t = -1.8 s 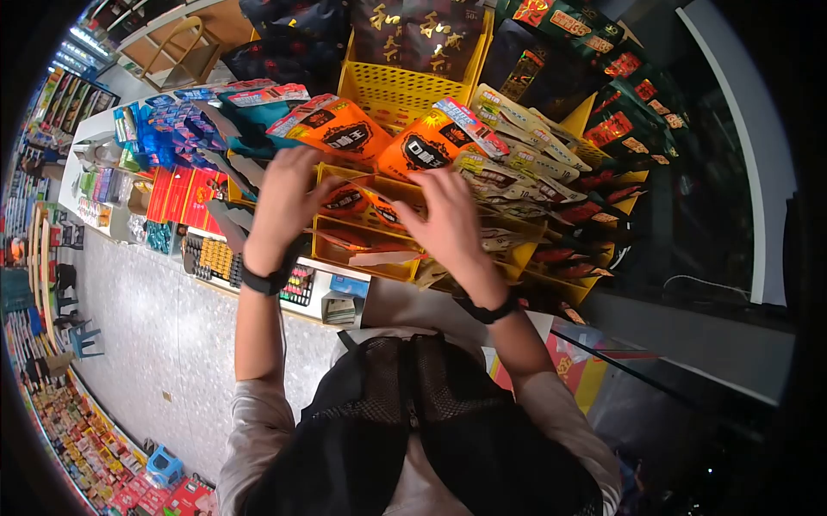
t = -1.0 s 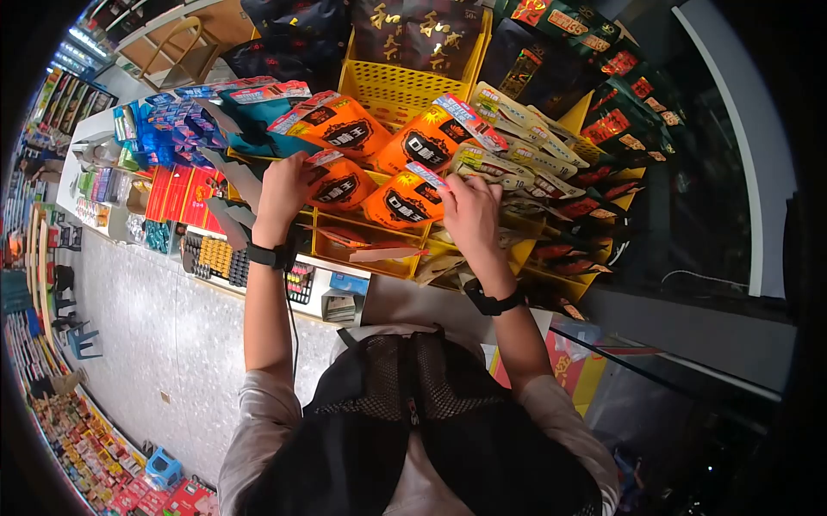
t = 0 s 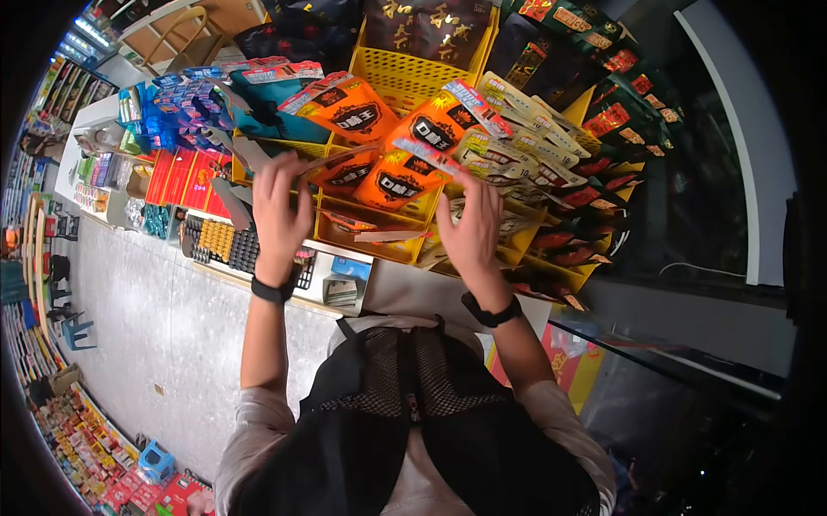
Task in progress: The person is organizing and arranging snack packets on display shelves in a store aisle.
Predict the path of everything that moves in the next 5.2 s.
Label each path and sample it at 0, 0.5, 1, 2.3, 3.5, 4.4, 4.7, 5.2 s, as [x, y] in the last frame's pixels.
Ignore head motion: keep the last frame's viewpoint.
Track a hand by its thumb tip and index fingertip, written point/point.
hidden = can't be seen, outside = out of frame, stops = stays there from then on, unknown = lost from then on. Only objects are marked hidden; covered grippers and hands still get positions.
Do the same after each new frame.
orange snack packet: [403, 177] [396, 179] [406, 186] [406, 174] [399, 179] [429, 155] [427, 153] [436, 157]
left hand: [300, 184]/[304, 164] [336, 154]/[328, 150] [318, 143]/[304, 147] [345, 212]/[337, 208] [341, 144]/[333, 139] [338, 149]/[328, 142] [340, 145]/[329, 144] [335, 150]/[322, 128]
right hand: [443, 197]/[457, 176] [416, 159]/[423, 142] [435, 167]/[442, 165] [392, 238]/[394, 231] [411, 149]/[417, 140] [374, 184]/[373, 180] [369, 169]/[367, 165] [376, 190]/[364, 170]

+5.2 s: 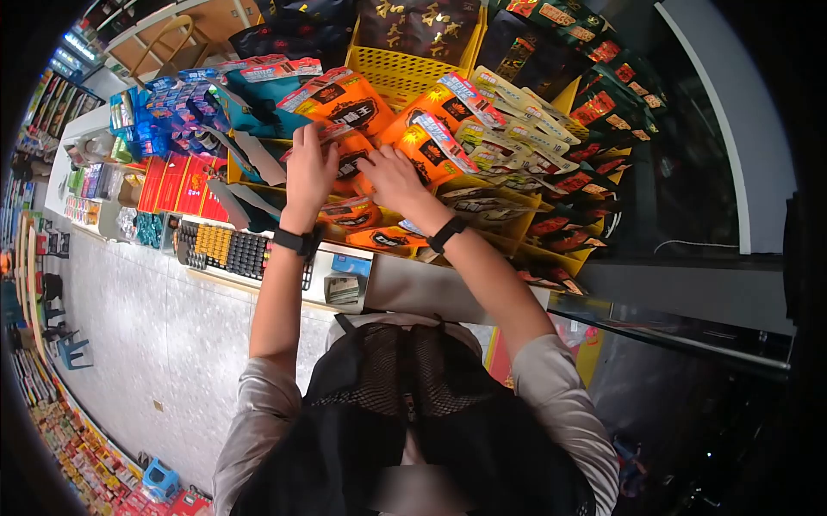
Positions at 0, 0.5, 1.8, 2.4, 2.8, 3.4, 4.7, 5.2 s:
orange snack packet: [432, 151] [437, 159] [414, 174] stops
orange snack packet: [350, 214] [359, 212] [329, 209] stops
orange snack packet: [388, 239] [388, 239] [399, 232] [414, 234] stops
left hand: [334, 146]/[321, 124] [366, 222]/[355, 197] [290, 217]/[286, 203] [254, 206]/[249, 202] [286, 185]/[280, 171] [384, 282]/[393, 268] [412, 214]/[420, 187] [476, 266]/[485, 241]
right hand: [375, 186]/[362, 166] [380, 166]/[379, 151] [424, 237]/[440, 210] [340, 200]/[333, 195] [334, 201]/[328, 187] [412, 288]/[417, 279] [506, 278]/[510, 272] [496, 271]/[502, 243]

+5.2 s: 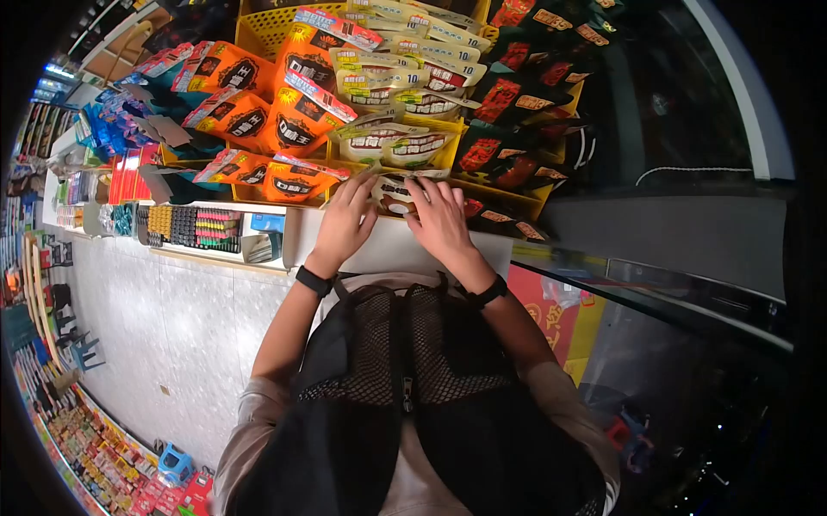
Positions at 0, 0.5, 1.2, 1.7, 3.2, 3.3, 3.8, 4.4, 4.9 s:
cream snack packet: [366, 181] [358, 188] [352, 186] [357, 181] [344, 188] stops
cream snack packet: [398, 191] [398, 196] [390, 193] [397, 190] [380, 182] [382, 182] [382, 174] [385, 181] [383, 181]
left hand: [373, 207]/[377, 175] [343, 193]/[336, 191] [345, 207]/[326, 199] [365, 214]/[354, 196] [358, 183]/[344, 167] [382, 212]/[370, 202] [398, 191]/[383, 194] [376, 199]/[365, 192] [378, 197]/[365, 197]
right hand: [410, 213]/[409, 178] [422, 190]/[417, 186] [411, 214]/[416, 195] [395, 204]/[391, 199] [417, 187]/[415, 185] [415, 185]/[415, 183] [410, 173]/[409, 165] [404, 176]/[410, 160] [399, 178]/[402, 170]

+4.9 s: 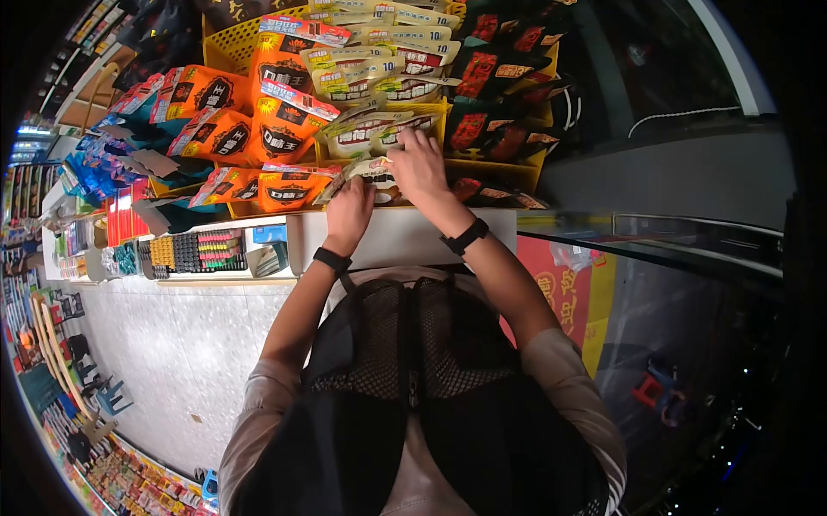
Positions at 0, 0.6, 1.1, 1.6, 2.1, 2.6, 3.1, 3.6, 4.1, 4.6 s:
cream snack packet: [336, 184] [357, 174] stops
cream snack packet: [376, 173] [409, 180] stops
cream and green snack packet: [406, 126] [406, 126] [406, 126] [403, 137] [443, 97] [408, 128] [410, 128] [411, 131] [407, 123] [412, 123]
cream and green snack packet: [359, 135] [359, 135] [359, 135] [359, 135] [365, 152] [371, 136] [371, 136] [371, 136] [371, 136] [374, 144]
left hand: [374, 189]/[361, 192] [341, 188]/[333, 192] [323, 177]/[315, 179] [333, 128]/[324, 113] [331, 162]/[336, 154] [335, 137]/[336, 132] [356, 132]/[347, 130] [320, 133]/[312, 135] [311, 144]/[302, 143] [349, 153]/[351, 142]
right hand: [392, 167]/[393, 159] [433, 186]/[442, 176] [441, 175]/[445, 166] [421, 139]/[420, 134] [487, 101]/[489, 99] [430, 125]/[433, 116] [428, 124]/[431, 125] [427, 129]/[435, 133] [431, 119]/[437, 120] [398, 154]/[399, 141]

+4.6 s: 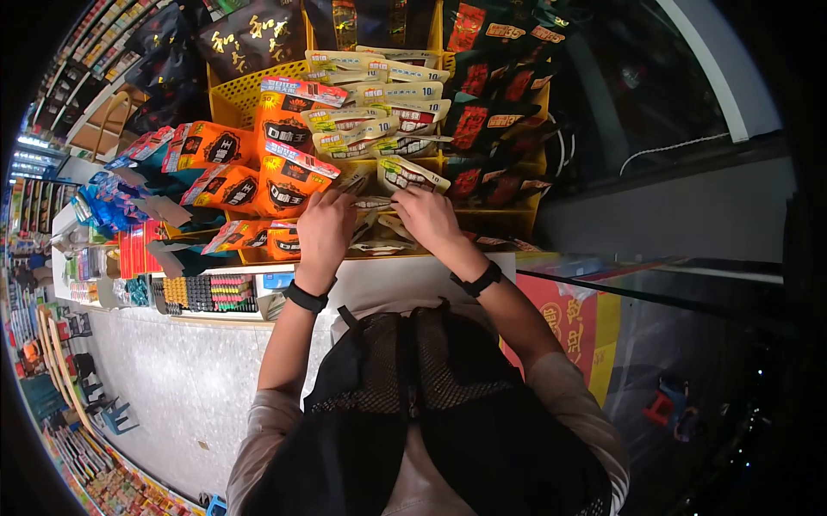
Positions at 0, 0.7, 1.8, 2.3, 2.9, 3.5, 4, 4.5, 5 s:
cream and green snack packet: [412, 177] [412, 177] [408, 183] [400, 179] [401, 178] [395, 174] [406, 178] stops
left hand: [351, 211]/[352, 201] [350, 199]/[351, 194] [367, 207]/[362, 201] [312, 184]/[309, 185] [309, 200]/[305, 184] [351, 210]/[349, 200] [336, 107]/[334, 96] [330, 102]/[328, 102] [343, 130]/[336, 107]
right hand: [397, 209]/[398, 197] [405, 210]/[413, 199] [428, 200]/[434, 195] [428, 191]/[428, 179] [432, 185]/[431, 171] [394, 194]/[391, 185] [414, 97]/[411, 86] [414, 112]/[418, 117] [410, 137]/[410, 125]

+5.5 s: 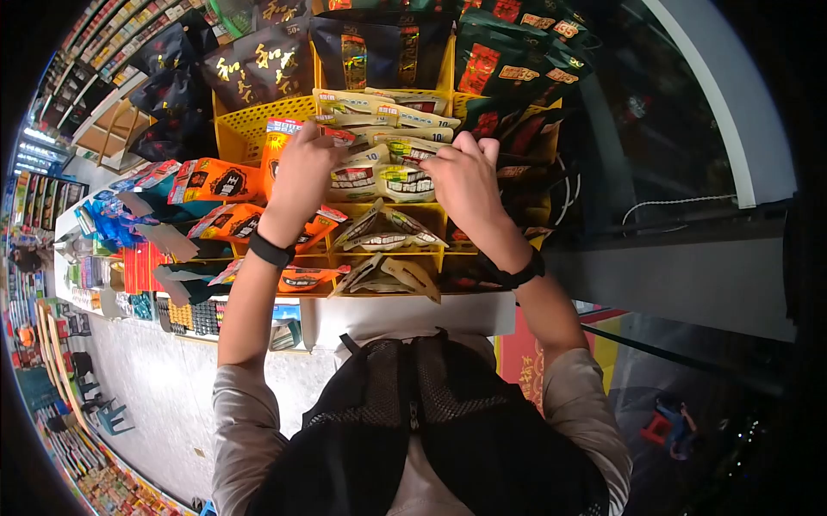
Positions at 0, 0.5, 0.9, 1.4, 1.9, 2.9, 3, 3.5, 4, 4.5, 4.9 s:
orange snack packet: [220, 181] [220, 181] [220, 181] [220, 181] [220, 181] [220, 181] [220, 181] [220, 181] [220, 181] [220, 181] [234, 191]
orange snack packet: [280, 147] [280, 147] [280, 147] [280, 147] [280, 147] [280, 147] [280, 147] [280, 147] [280, 147] [253, 170] [236, 193]
left hand: [329, 164]/[344, 154] [356, 173]/[355, 162] [336, 177]/[345, 169] [344, 179]/[346, 172] [344, 184]/[344, 176] [337, 147]/[341, 142] [335, 149]/[335, 136] [193, 157]/[188, 147] [220, 287]/[214, 276] [177, 192]/[168, 177] [199, 201]/[200, 192]
right hand: [439, 171]/[428, 169] [428, 178]/[425, 160] [424, 164]/[415, 157] [423, 181]/[416, 176] [402, 150]/[415, 141] [417, 129]/[424, 128] [422, 113]/[431, 104] [452, 177]/[455, 166] [410, 281]/[412, 271] [291, 142]/[287, 115] [265, 172]/[259, 170]

